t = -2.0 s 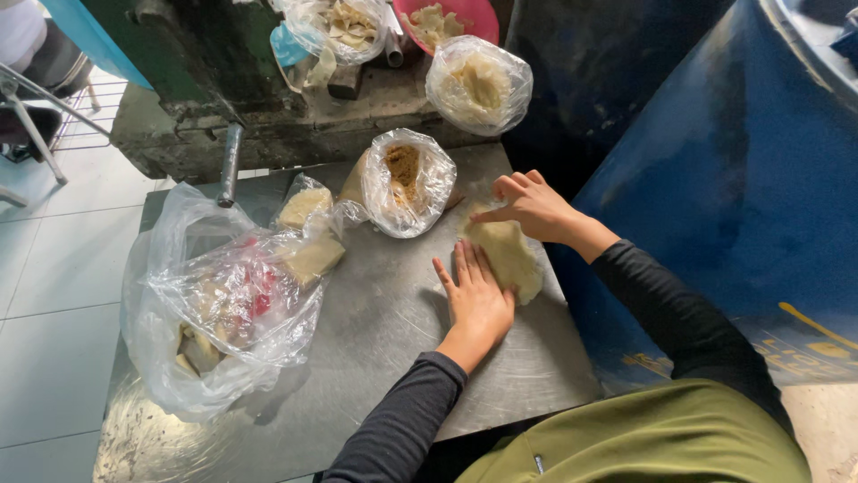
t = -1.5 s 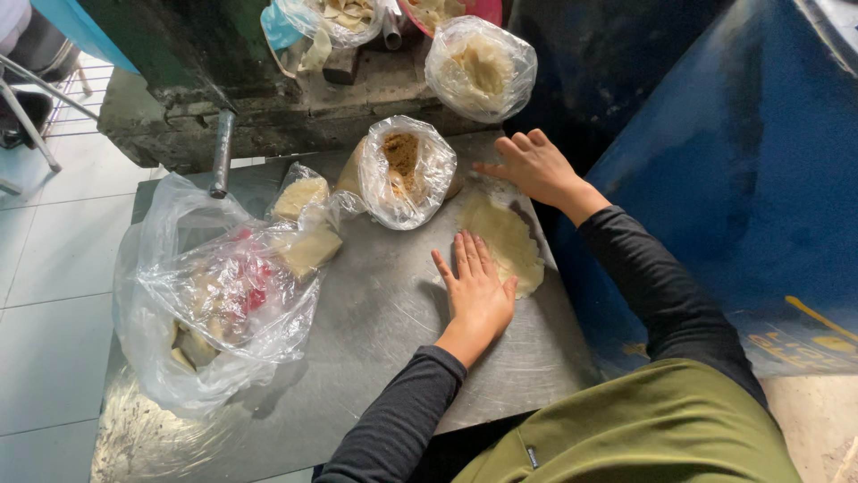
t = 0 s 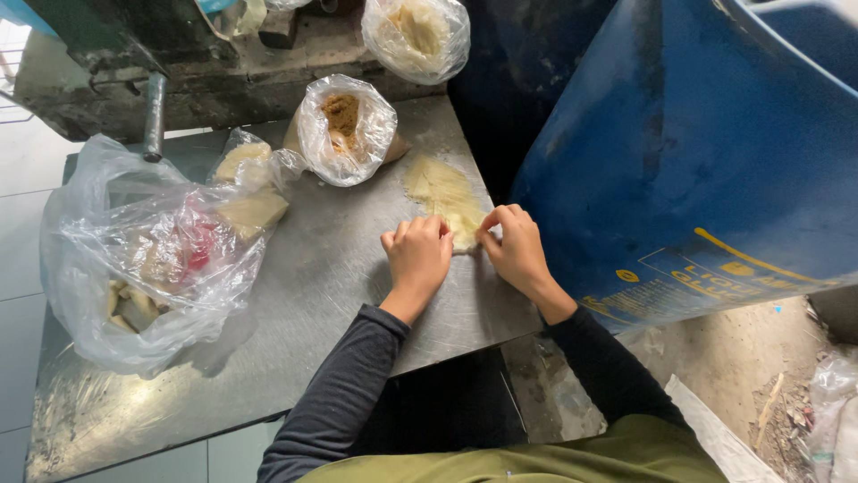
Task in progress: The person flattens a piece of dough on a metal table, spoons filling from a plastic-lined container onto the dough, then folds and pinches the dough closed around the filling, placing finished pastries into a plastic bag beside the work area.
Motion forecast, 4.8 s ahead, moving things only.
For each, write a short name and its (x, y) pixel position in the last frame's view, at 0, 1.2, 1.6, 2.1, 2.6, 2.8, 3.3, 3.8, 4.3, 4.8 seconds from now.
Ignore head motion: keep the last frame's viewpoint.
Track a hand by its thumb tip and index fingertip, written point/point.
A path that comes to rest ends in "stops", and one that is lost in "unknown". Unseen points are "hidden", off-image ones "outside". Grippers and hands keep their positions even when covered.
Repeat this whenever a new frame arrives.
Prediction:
thin pastry wrapper: (459, 225) (402, 245) (387, 247) (384, 252) (384, 251) (383, 251) (385, 248) (390, 247) stops
small spoon: hidden (374, 133) (364, 141) (356, 137) (351, 129) (351, 117) (377, 117) (421, 209) (404, 255) (390, 118)
left hand: (451, 235)/(444, 232) (387, 246)/(376, 230) (372, 248)/(361, 233) (368, 251)/(359, 234) (369, 252)/(360, 235) (369, 248)/(358, 234) (363, 246)/(354, 232) (365, 246)/(358, 231) (362, 239)/(358, 227) (376, 242)/(369, 231)
right hand: (480, 231)/(487, 228) (378, 162)/(374, 136) (380, 162)/(373, 138) (358, 149)/(348, 134) (346, 140)/(338, 129) (350, 102)/(351, 97) (393, 89)/(386, 93) (452, 191)/(443, 195) (428, 257)/(415, 253) (418, 133)/(406, 118)

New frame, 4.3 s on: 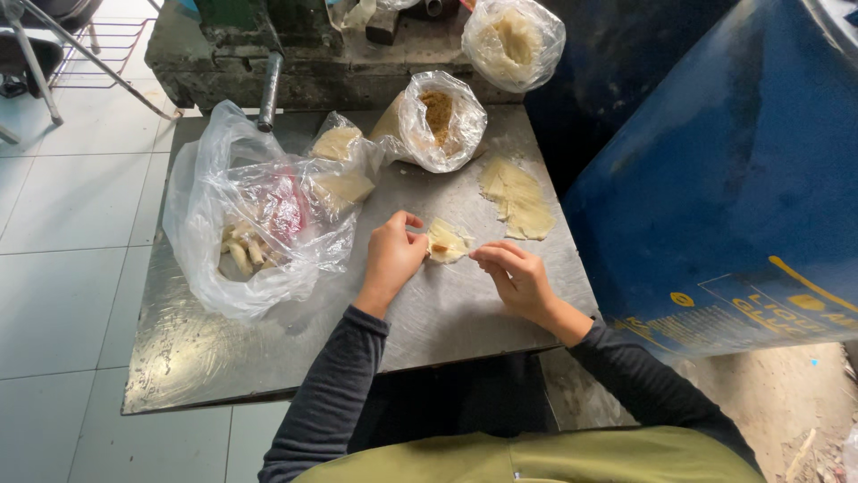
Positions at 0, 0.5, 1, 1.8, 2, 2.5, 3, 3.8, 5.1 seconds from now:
thin pastry wrapper: (446, 243) (449, 243) (452, 245) (444, 238) (442, 235) (438, 229) (439, 228) (440, 225) hidden
small spoon: (464, 254) (476, 121) hidden hidden hidden hidden hidden hidden hidden
left hand: (420, 235)/(416, 223) (434, 239)/(428, 227) (443, 244)/(436, 235) (441, 256)/(436, 246) (440, 240)/(435, 239) (430, 245)/(430, 235) (437, 237)/(430, 234) (433, 223)/(428, 224) (286, 263)/(277, 256)
right hand: (486, 259)/(476, 252) (499, 138)/(491, 122) (471, 248)/(484, 242) (455, 261)/(446, 251) (452, 249)/(446, 245) (450, 241)/(448, 237) (448, 237)/(451, 233) (446, 223)/(451, 219) (546, 216)/(543, 210)

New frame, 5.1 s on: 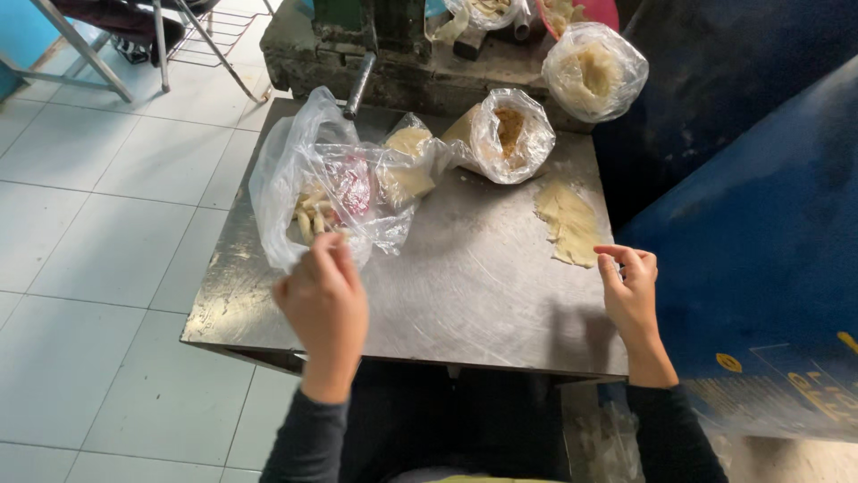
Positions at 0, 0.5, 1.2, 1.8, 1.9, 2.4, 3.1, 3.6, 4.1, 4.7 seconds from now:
thin pastry wrapper: hidden hidden (570, 249) (572, 247) (577, 248) (557, 226) (514, 266) stops
left hand: (342, 250)/(336, 242) (388, 222)/(393, 200) (552, 247)/(546, 244) (555, 246)/(553, 237) (557, 244)/(554, 234) (539, 215)/(549, 229) (498, 256)/(491, 240) stops
right hand: (598, 255)/(596, 249) (578, 268)/(582, 255) (590, 252)/(598, 246) (593, 251)/(601, 249) (598, 248)/(603, 245) (575, 214)/(575, 203) (547, 200)/(553, 189) (502, 164)/(503, 148) (489, 160)/(493, 148) (518, 117)/(519, 116)

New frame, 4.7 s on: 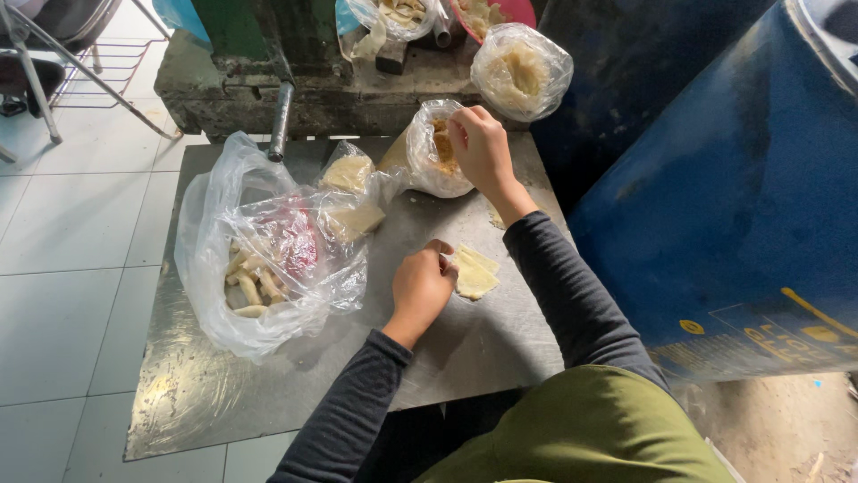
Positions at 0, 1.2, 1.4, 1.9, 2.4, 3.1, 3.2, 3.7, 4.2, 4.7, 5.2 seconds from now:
thin pastry wrapper: (472, 272) (470, 270) (469, 272) (468, 273) (471, 273) (465, 268) (464, 269) (465, 267) (462, 269) (458, 252) (456, 253)
small spoon: (449, 145) (501, 202) (496, 256) (496, 281) (441, 150) stops
left hand: (454, 267)/(448, 252) (448, 265)/(440, 249) (442, 268)/(437, 251) (443, 269)/(442, 254) (462, 280)/(449, 267) (458, 294)/(460, 278) (455, 295)/(462, 278) (455, 270)/(456, 268) (449, 261)/(455, 252) (457, 260)/(455, 257) (457, 262)/(454, 261)
right hand: (449, 122)/(449, 121) (540, 192)/(528, 197) (529, 242)/(516, 249) (531, 283)/(518, 278) (472, 166)/(478, 141) (476, 277)/(483, 260) (475, 285)/(476, 270) (477, 292)/(470, 278) (466, 267)/(468, 258) stops

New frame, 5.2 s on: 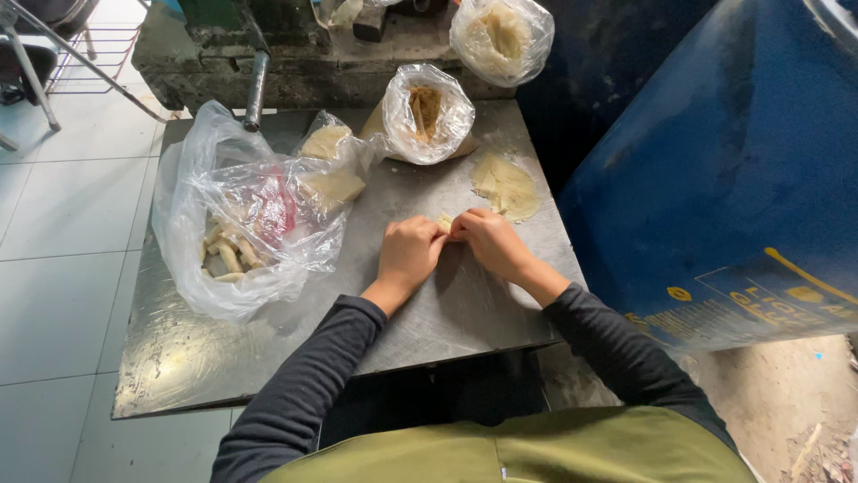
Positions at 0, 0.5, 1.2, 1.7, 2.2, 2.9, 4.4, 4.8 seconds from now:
thin pastry wrapper: hidden hidden hidden hidden hidden (511, 199) (458, 205) (457, 244)
left hand: (446, 235)/(444, 235) (443, 231)/(442, 233) (445, 231)/(436, 231) (436, 189)/(427, 193) (220, 242)/(222, 243) (472, 222)/(471, 216) (448, 200)/(444, 200) (443, 230)/(431, 234)
right hand: (456, 237)/(457, 235) (457, 227)/(456, 227) (455, 230)/(457, 227) (451, 185)/(464, 180) (571, 198)/(574, 195) (529, 196)/(532, 189) (473, 194)/(474, 184) (474, 172)/(475, 168)

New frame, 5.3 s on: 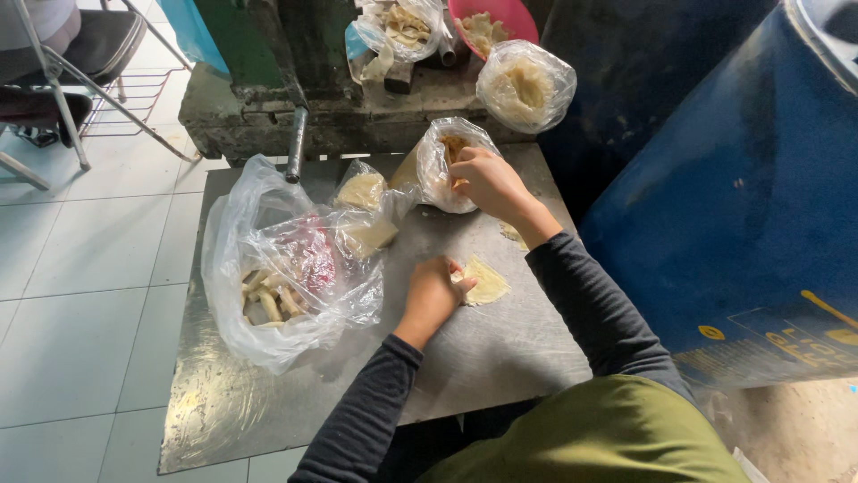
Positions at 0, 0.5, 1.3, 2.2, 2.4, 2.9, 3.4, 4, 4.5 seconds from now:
small spoon: (452, 164) (455, 156) (475, 166) (501, 266) (495, 277) (519, 223) (458, 159) stops
left hand: (476, 280)/(455, 272) (473, 279)/(456, 273) (466, 284)/(453, 277) (451, 270)/(450, 271) (446, 271)/(451, 271) (470, 276)/(464, 273) (477, 279)/(466, 277) (469, 286)/(469, 275) (469, 276)/(468, 274)
right hand: (458, 192)/(454, 186) (445, 146)/(444, 139) (485, 135)/(480, 143) (529, 255)/(520, 256) (519, 275)/(513, 270) (549, 225)/(543, 220) (505, 275)/(515, 261) (484, 288)/(486, 269) (487, 294)/(477, 282)

